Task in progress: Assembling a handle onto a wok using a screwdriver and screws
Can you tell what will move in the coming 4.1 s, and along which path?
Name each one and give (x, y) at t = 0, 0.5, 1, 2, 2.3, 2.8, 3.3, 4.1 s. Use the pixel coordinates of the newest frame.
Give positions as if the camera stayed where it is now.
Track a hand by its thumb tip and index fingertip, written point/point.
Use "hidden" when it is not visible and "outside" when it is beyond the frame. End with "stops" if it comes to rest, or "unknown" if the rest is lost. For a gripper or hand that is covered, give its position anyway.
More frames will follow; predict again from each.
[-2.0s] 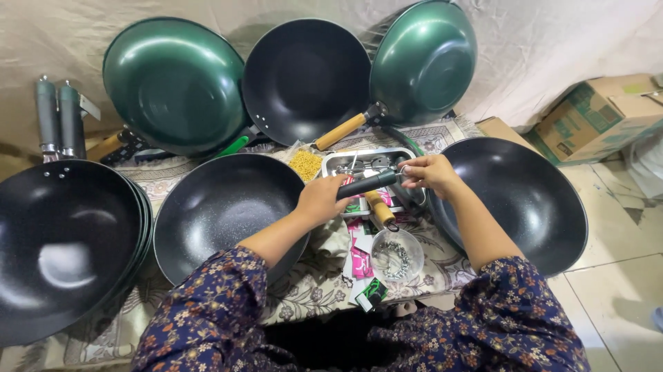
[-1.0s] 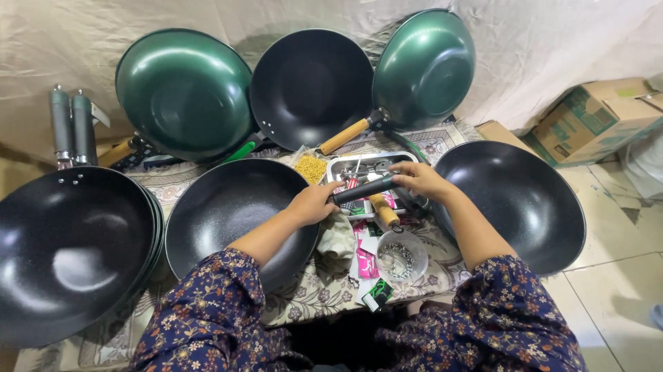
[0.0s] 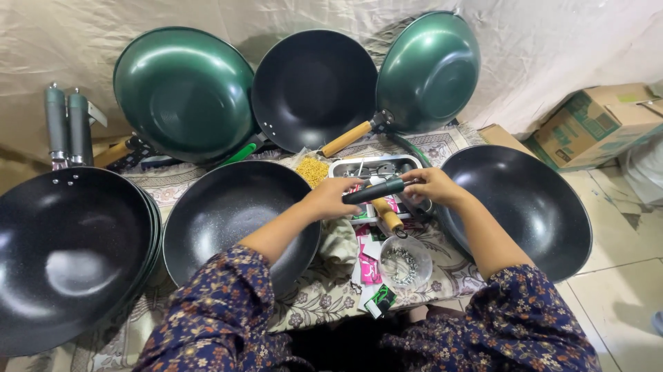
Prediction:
left hand: (359, 211)/(363, 179) (397, 197)/(389, 181) (392, 197)/(385, 181) stops
right hand: (405, 191)/(400, 178) (406, 194)/(401, 180) (418, 180)/(412, 170) (416, 176)/(413, 179) (415, 179)/(412, 172) (415, 181)/(412, 179) stops

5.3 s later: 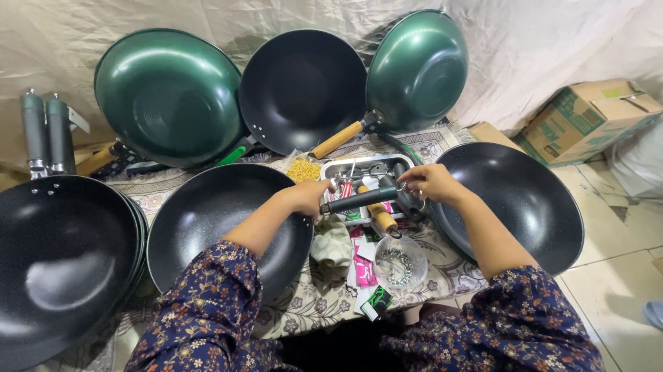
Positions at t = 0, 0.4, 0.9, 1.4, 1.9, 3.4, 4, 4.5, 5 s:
black speckled wok: (230, 238) (249, 233) (250, 232) (248, 233) (247, 233) (244, 237) stops
dark grey and green wok handle: (362, 200) (377, 192) (379, 191) (376, 187) stops
metal ring-headed screw: (405, 189) (421, 180) (423, 180) (418, 176) stops
left hand: (318, 222)/(331, 192) (335, 216)/(345, 189) (372, 210)/(364, 190) (374, 194)/(366, 187) (376, 194)/(366, 187) (393, 190)/(385, 175) stops
right hand: (410, 186)/(401, 181) (425, 179)/(417, 175) (425, 175)/(418, 171) (419, 181)/(418, 167) (417, 169)/(415, 162) (416, 181)/(407, 168) (411, 188)/(409, 167) (415, 174)/(410, 170) (415, 172)/(409, 170)

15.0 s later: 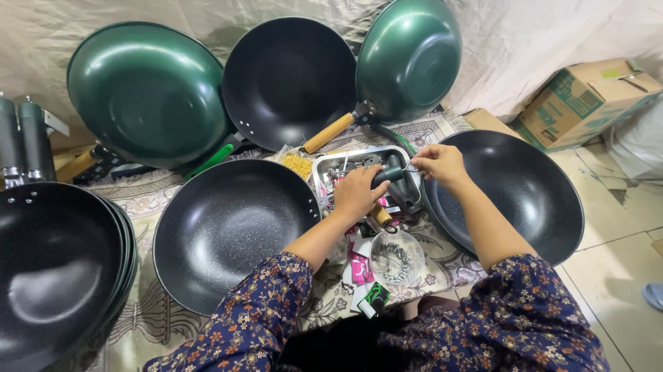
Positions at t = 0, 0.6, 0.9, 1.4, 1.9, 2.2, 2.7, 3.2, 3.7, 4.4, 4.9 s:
right hand: (411, 162)/(414, 157) (413, 165)/(414, 162) (411, 168)/(412, 161) (410, 168)/(410, 166) (409, 171)/(410, 158) (411, 176)/(411, 158) (411, 164)/(410, 156) (413, 169)/(412, 159) (409, 163)/(411, 159) stops

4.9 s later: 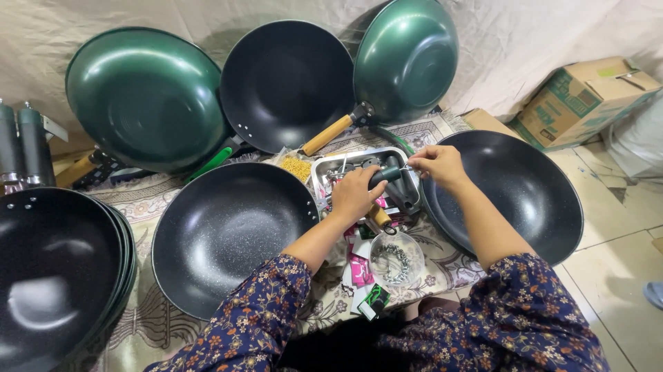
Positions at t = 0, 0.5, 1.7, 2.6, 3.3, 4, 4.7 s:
left hand: (385, 182)/(378, 171) (388, 189)/(378, 169) (386, 189)/(364, 180) (386, 188)/(365, 180) (386, 188)/(364, 181) (387, 188)/(365, 181) (386, 188)/(369, 173)

